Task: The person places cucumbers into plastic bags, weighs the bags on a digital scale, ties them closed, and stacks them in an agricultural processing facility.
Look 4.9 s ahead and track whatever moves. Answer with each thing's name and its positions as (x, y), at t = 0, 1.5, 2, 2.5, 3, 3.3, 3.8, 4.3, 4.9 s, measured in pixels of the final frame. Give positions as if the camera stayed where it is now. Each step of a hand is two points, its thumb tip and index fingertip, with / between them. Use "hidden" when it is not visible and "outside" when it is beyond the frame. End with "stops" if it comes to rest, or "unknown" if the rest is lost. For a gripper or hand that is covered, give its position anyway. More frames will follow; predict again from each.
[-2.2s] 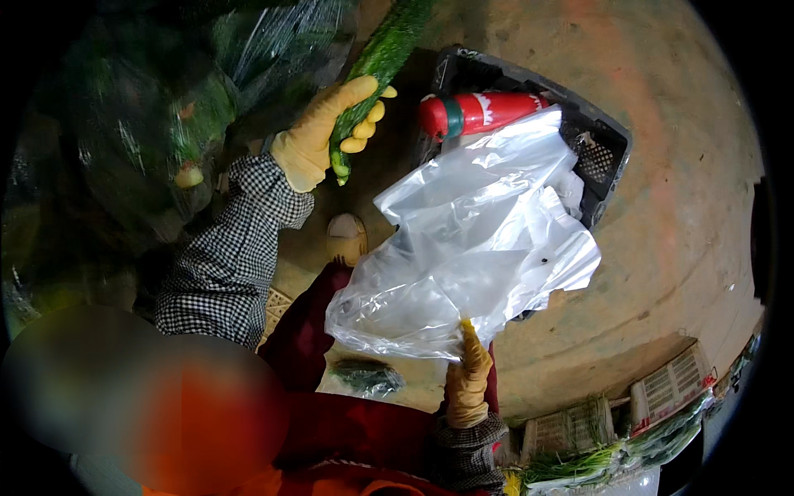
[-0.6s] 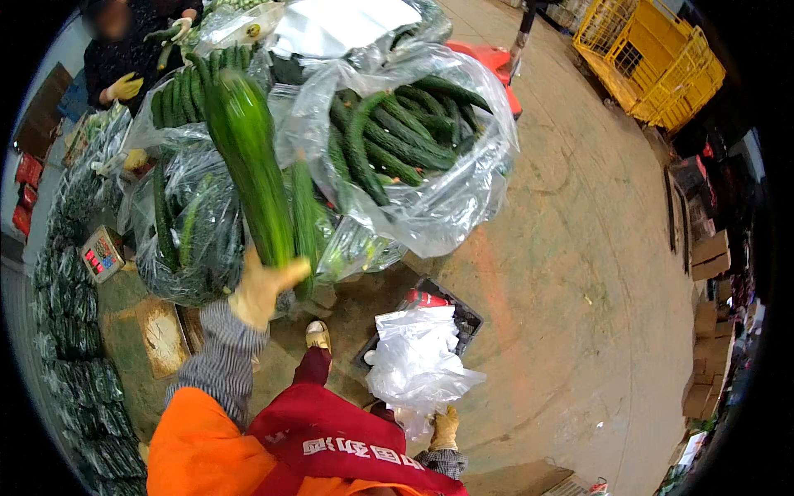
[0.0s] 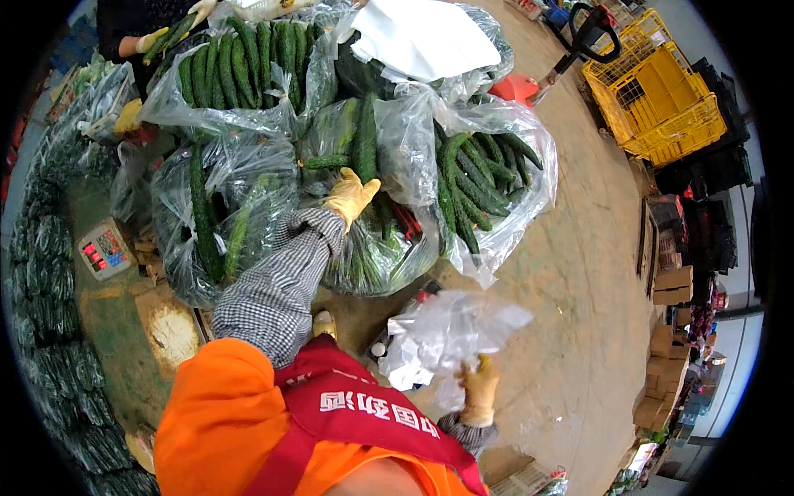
clear plastic bag: (465, 332) (656, 405) (574, 300) (520, 300) outside (171, 276) (183, 258) (271, 208) (282, 175)
bunch of cucumbers: (362, 143) (366, 177) (366, 177) (366, 177) (366, 177) (366, 177) (359, 142) (308, 176) (357, 189)
left hand: (372, 187)/(344, 167) (496, 402)/(500, 398) (555, 345)/(565, 315) (471, 224)/(476, 217) (131, 114)/(126, 88) (67, 285)/(62, 240) (64, 219)/(86, 209) (423, 63)/(428, 52) (603, 129)/(594, 125)
right hand: (461, 362)/(472, 355) (654, 464)/(666, 456) (586, 365)/(594, 356) (580, 387)/(580, 383) (609, 253)/(670, 211) (284, 279)/(283, 261) (352, 165)/(376, 157) (344, 188)/(348, 179) (342, 180)/(347, 180)

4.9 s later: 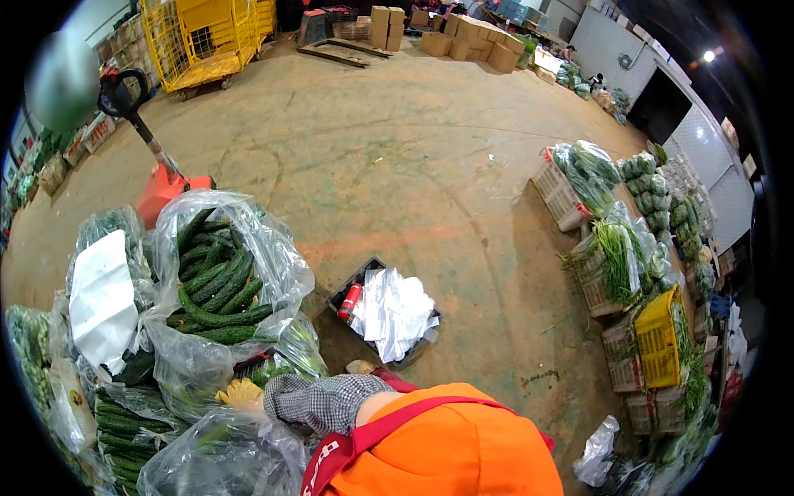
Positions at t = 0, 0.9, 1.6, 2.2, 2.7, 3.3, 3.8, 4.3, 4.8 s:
clear plastic bag: (223, 459) (209, 441) outside (220, 485) outside outside outside outside (200, 491)
large open bag of cucumbers: (226, 283) (226, 283) (226, 283) (226, 283) (213, 284) (179, 310) stops
bunch of cucumbers: (224, 411) (234, 301) (224, 485) (222, 477) stops
pair of dark cucumbers: (213, 322) (213, 322) (213, 322) (213, 322) (207, 308) (135, 223) (111, 433) (199, 491) (201, 481)
left hand: (171, 154)/(173, 154) (100, 456)/(109, 426) outside outside (210, 384)/(201, 383) (184, 425)/(165, 420) unknown
right hand: (226, 401)/(227, 396) (258, 326)/(199, 259) (226, 460)/(198, 456) (221, 310)/(220, 300) (237, 325)/(214, 297) (160, 234)/(144, 232) (149, 463)/(123, 454) (203, 471)/(188, 465) (227, 355)/(211, 347)

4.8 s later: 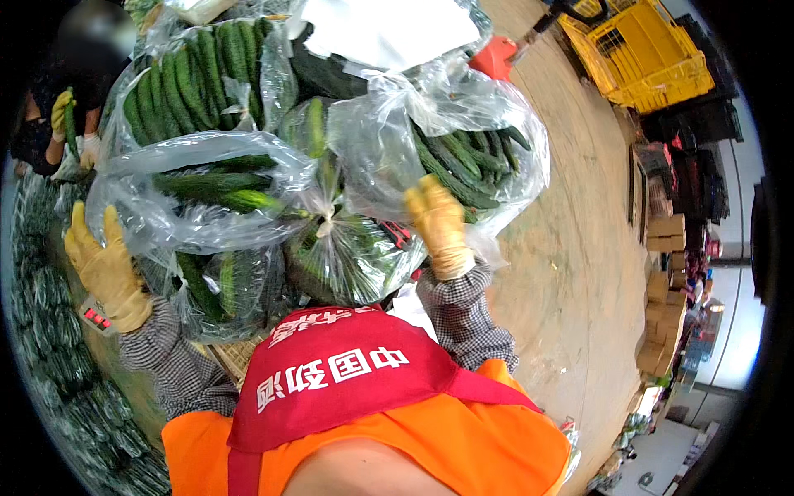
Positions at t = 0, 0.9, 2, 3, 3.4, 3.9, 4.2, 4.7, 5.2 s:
clear plastic bag: (205, 196) (205, 196) (180, 208) (194, 214) (203, 216) (174, 219) (183, 213) (200, 212) (199, 214)
pair of slender cucumbers: (440, 180) (373, 189) (190, 228) (210, 226) (210, 226) hidden hidden hidden hidden
pair of green cucumbers: hidden (433, 182) (433, 182) (426, 185) (460, 181) (181, 209) (196, 206) stops
curved dark cucumber: hidden hidden hidden hidden hidden hidden hidden (409, 167) (453, 212)
long cucumber with a yellowish tip: hidden hidden hidden hidden hidden hidden hidden (434, 165) (456, 179)
left hand: (108, 204)/(91, 195) (332, 185)/(346, 163) (72, 251)/(79, 241) (112, 244)/(109, 234) (107, 251)/(111, 230) (76, 256)/(79, 243) (83, 262)/(83, 241) (110, 238)/(105, 212) (123, 256)/(118, 242)
right hand: (400, 210)/(406, 190) (393, 224)/(398, 203) (226, 225)/(228, 197) (380, 233)/(399, 178) (489, 256)/(480, 202) (230, 216)/(217, 182) (384, 182)/(390, 160) (408, 211)/(431, 166) (474, 207)/(440, 192)

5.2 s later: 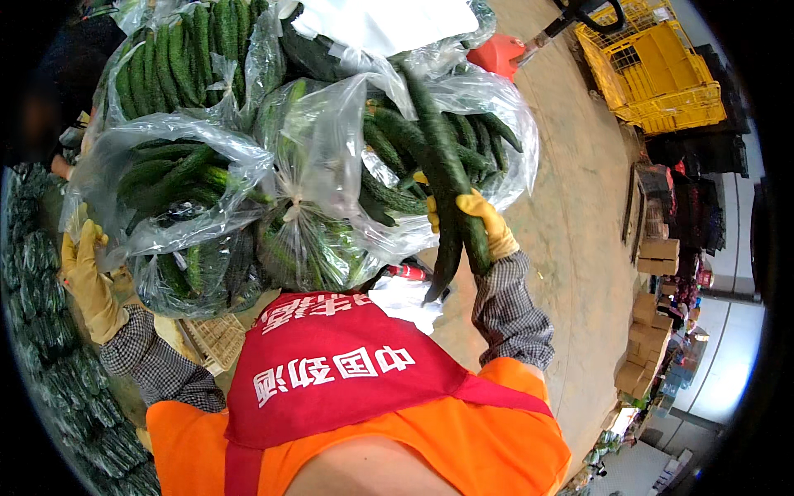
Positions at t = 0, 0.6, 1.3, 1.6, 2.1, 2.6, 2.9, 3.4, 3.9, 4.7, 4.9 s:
clear plastic bag: (171, 186) (143, 185) (143, 185) (128, 193) (171, 168) (144, 206) (135, 217) (139, 224) (137, 227) (161, 211) (150, 210)
curved dark cucumber: (440, 205) (322, 95) (289, 63) (72, 224) (81, 215) (81, 215) (81, 215) (81, 215) (81, 215) hidden hidden
long cucumber with a yellowish tip: (449, 167) (308, 125) (226, 143) (226, 143) (226, 143) (226, 143) (195, 136) (113, 79) (95, 81) (62, 209) (48, 210)
left hand: (87, 228)/(85, 213) (369, 231)/(343, 168) (104, 193)/(24, 234) (29, 229)/(35, 228) (27, 190)/(32, 181) unknown
right hand: (466, 202)/(431, 181) (342, 157)/(353, 116) (319, 146)/(319, 106) (160, 221)/(136, 182) (284, 140)/(271, 92) (287, 218)/(301, 179) (295, 197)/(294, 185) (210, 65)/(194, 79) (193, 70)/(187, 80) (331, 122)/(308, 132) (303, 235)/(297, 232)

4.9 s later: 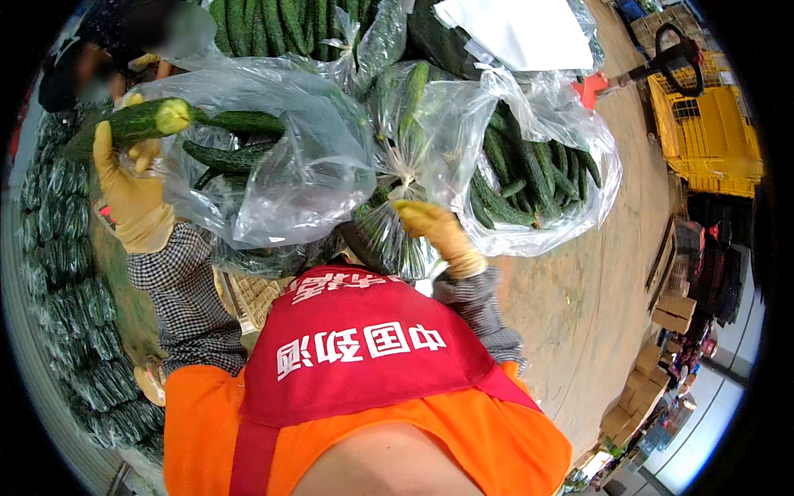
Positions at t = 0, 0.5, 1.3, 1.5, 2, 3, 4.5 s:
clear plastic bag: (261, 155) (264, 113) (257, 145) (257, 136) (254, 116) (305, 169) (305, 169)
red and black utility knife: hidden hidden hidden hidden (466, 226) (466, 258) (508, 225)
long cucumber with a yellowish tip: (130, 126) (94, 94) (140, 134) (107, 158) (57, 105) (246, 210) (484, 203)
left hand: (104, 133)/(128, 104) (65, 117)/(78, 97) (98, 152)/(107, 135) (79, 184)/(84, 165) (63, 136)/(66, 121) (227, 201)/(247, 152) (476, 170)/(498, 160)
right hand: (407, 215)/(397, 211) (355, 149)/(359, 131) (386, 198)/(378, 195) (386, 229)/(381, 224) (469, 252)/(466, 238) (443, 270)/(450, 247) (506, 208)/(495, 214)

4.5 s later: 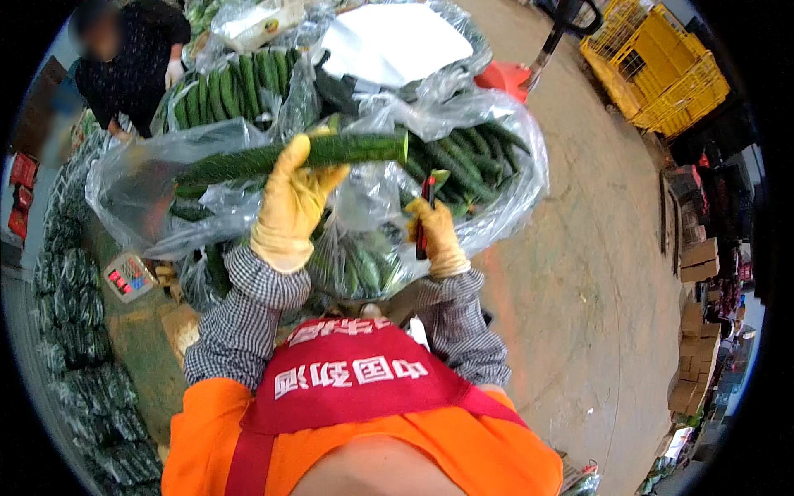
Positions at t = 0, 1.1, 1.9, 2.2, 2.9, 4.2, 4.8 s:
clear plastic bag: (180, 186) (207, 159) (155, 201) (193, 196) (216, 206) (212, 202) (202, 173)
red and black utility knife: (426, 213) (234, 249) hidden hidden (308, 301) (357, 209) (357, 209)
long cucumber with a yellowish tip: (292, 156) (206, 167) (201, 192) (225, 190) (225, 190) hidden hidden
left hand: (294, 144)/(316, 134) (201, 162)/(144, 138) (76, 190)/(76, 201) (77, 184)/(79, 200) (64, 218)/(70, 204) (87, 199)/(85, 193) (340, 162)/(330, 144)
right hand: (417, 198)/(412, 209) (232, 216)/(235, 195) (233, 182)/(229, 165) (245, 165)/(242, 158) (302, 306)/(310, 302) (398, 159)/(391, 156) (382, 197)/(377, 182)

